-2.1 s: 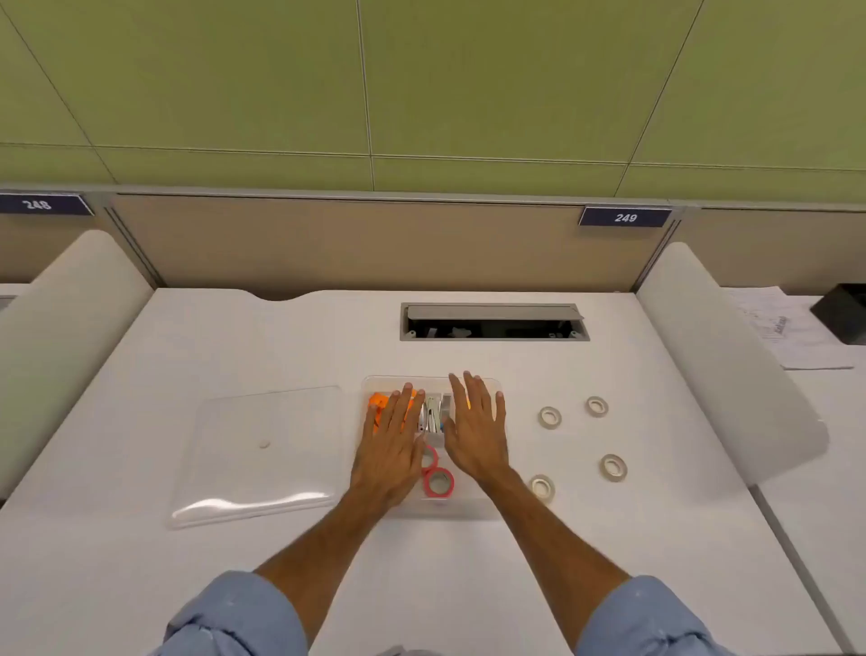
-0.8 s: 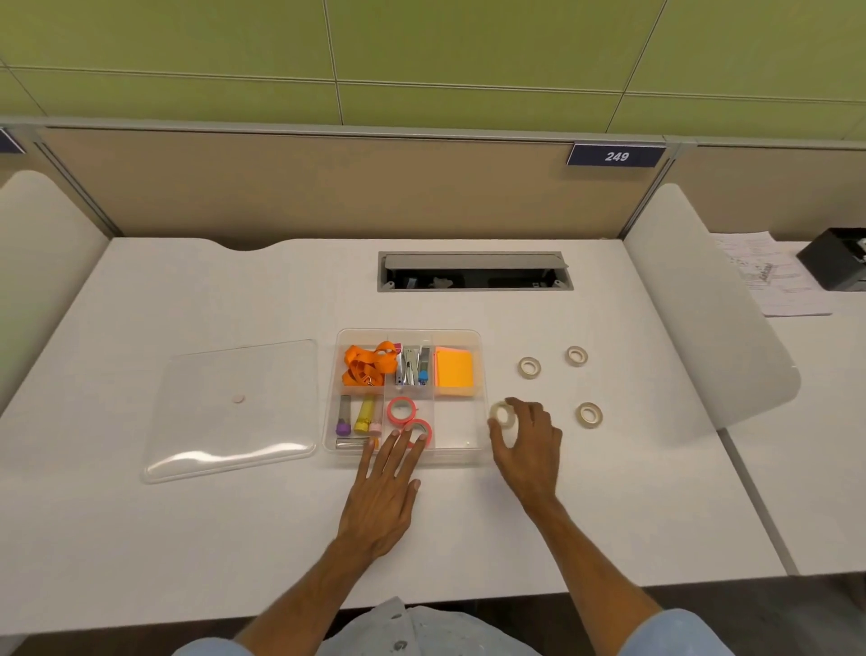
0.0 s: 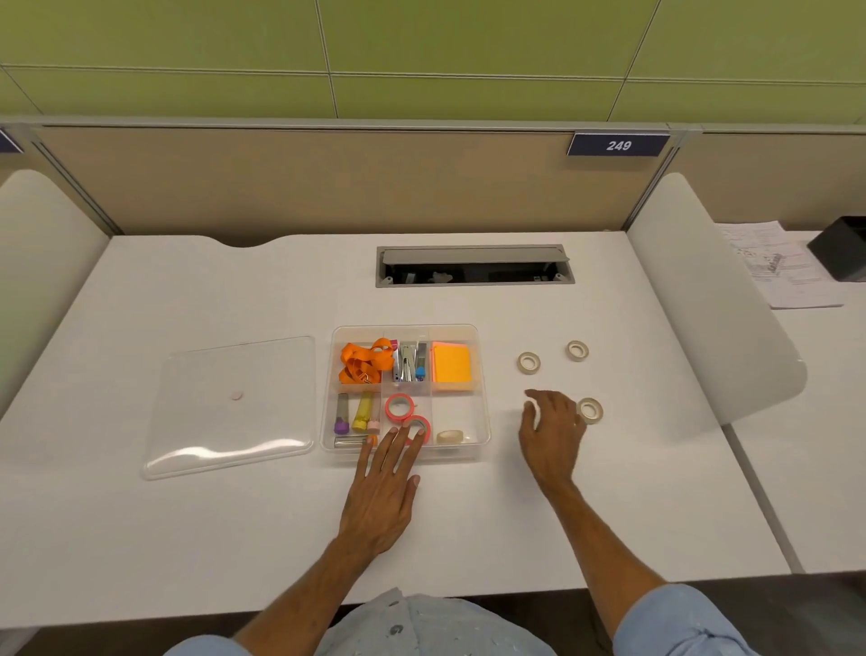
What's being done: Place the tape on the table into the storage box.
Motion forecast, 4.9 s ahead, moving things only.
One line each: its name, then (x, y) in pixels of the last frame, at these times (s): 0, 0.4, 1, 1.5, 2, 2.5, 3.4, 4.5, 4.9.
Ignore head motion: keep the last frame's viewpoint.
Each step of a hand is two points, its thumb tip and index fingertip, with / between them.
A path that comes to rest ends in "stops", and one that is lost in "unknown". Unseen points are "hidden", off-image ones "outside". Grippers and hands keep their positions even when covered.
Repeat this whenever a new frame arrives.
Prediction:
roll of clear tape: (590, 410) (565, 408) (527, 405) (460, 420) (452, 412) stops
roll of clear tape: (528, 363) (528, 363) (528, 363) (528, 363) (528, 363) (522, 381) (468, 418) (454, 432) (454, 432)
roll of clear tape: (576, 350) (576, 350) (576, 350) (576, 350) (576, 350) (576, 350) (576, 350) (578, 349) (549, 382)
right hand: (538, 411)/(537, 396) (582, 439)/(590, 416) (519, 414)/(526, 402) (466, 419)/(467, 404) (523, 396)/(527, 373) (530, 399)/(534, 380) (461, 428)/(475, 409) (569, 386)/(581, 356) (555, 403)/(557, 386)

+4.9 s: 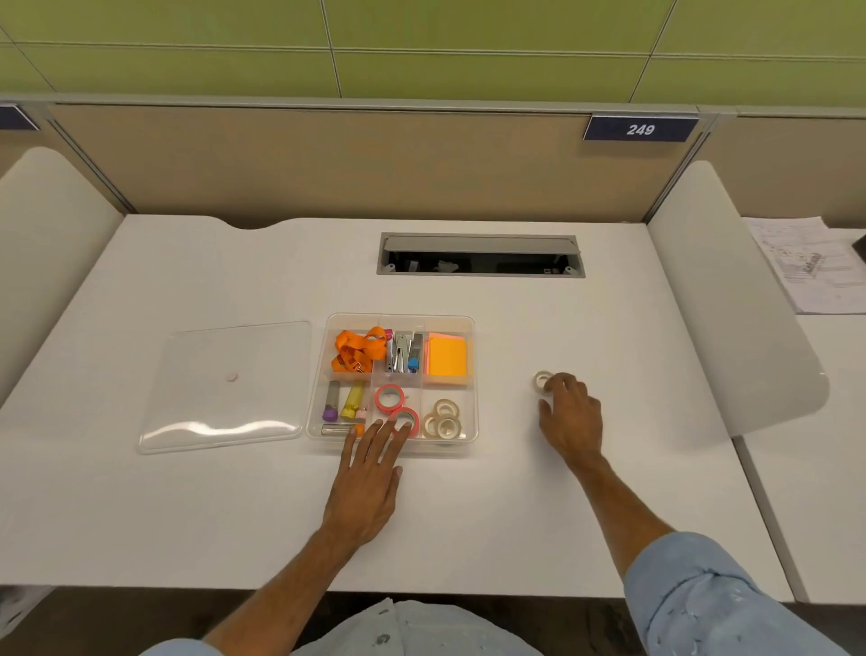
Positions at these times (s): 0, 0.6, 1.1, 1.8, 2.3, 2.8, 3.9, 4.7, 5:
roll of clear tape: (544, 381) (468, 416) (448, 414) hidden hidden hidden hidden hidden hidden
right hand: (548, 403)/(553, 386) (467, 425)/(474, 401) (443, 412)/(449, 400) (432, 403)/(441, 397) (430, 396)/(432, 387) (465, 400)/(453, 388) (427, 414)/(441, 399) (428, 401)/(452, 384) (426, 400)/(448, 388)

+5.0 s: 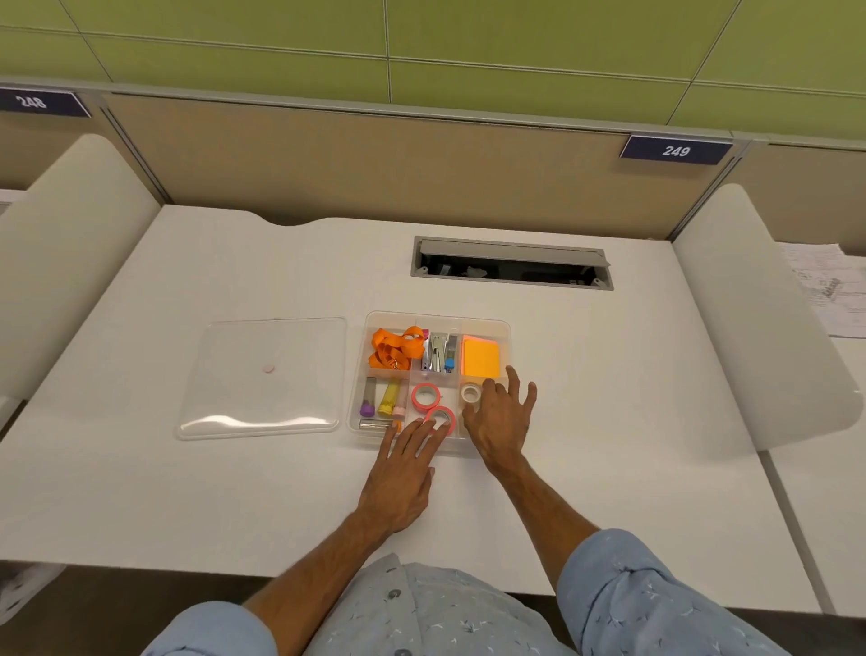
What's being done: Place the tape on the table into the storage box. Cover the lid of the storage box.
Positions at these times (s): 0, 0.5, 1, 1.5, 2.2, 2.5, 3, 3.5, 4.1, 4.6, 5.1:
left hand: (438, 463)/(441, 423) (437, 463)/(441, 423) (437, 463)/(440, 423) (435, 464)/(439, 424) (434, 462)/(440, 423) (434, 463)/(440, 422) (436, 464)/(441, 423) (437, 463)/(441, 421) (436, 464)/(441, 421) (437, 464)/(440, 423) (374, 427)/(371, 389)
right hand: (467, 399)/(487, 389) (465, 398)/(485, 393) (463, 394)/(482, 391) (495, 409)/(491, 397) (493, 416)/(488, 404) (492, 418)/(490, 409) (485, 405)/(490, 399) (479, 414)/(482, 411) (480, 415)/(481, 416) (481, 414)/(482, 412) (422, 385)/(423, 358)

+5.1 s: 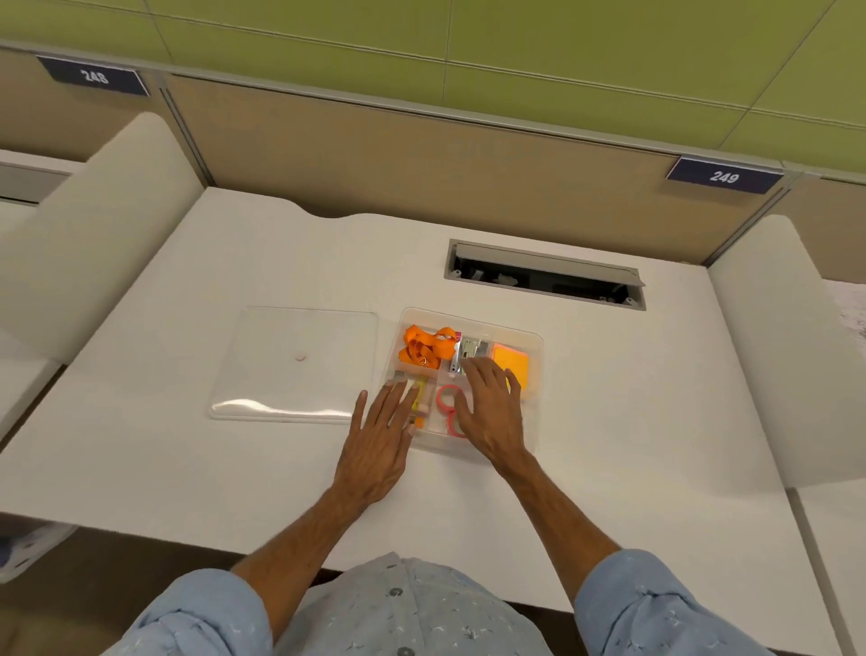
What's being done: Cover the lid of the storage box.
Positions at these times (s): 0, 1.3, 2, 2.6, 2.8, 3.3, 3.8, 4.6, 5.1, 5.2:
clear plastic box lid: (298, 363) (273, 357) (263, 308) (412, 304) (441, 337) (460, 373) stops
left hand: (405, 424)/(404, 387) (263, 414)/(285, 377) (251, 278)/(269, 260) (330, 313)/(317, 290) (355, 350)/(360, 319) (380, 389)/(384, 352) (388, 401)/(379, 358) (424, 402)/(404, 370) (429, 387)/(409, 358) (426, 388)/(409, 358)
right hand: (455, 387)/(457, 361) (291, 404)/(298, 393) (362, 317)/(358, 317) (499, 344)/(493, 341) (524, 371)/(524, 353) (546, 400)/(548, 385) (548, 398)/(549, 382) (487, 412)/(512, 377) (486, 404)/(510, 367) (492, 403)/(511, 369)

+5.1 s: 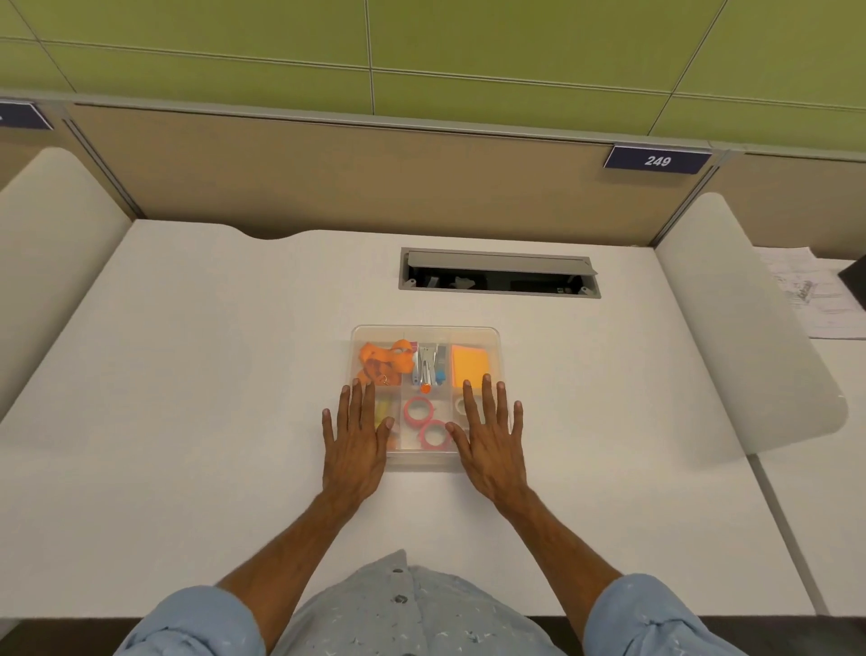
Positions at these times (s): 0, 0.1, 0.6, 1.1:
left hand: (389, 416)/(367, 385) (387, 416)/(368, 385) (392, 362)/(383, 336) (395, 360)/(385, 331)
right hand: (451, 424)/(472, 382) (458, 421)/(473, 383) (455, 361)/(465, 331) (444, 359)/(460, 328)

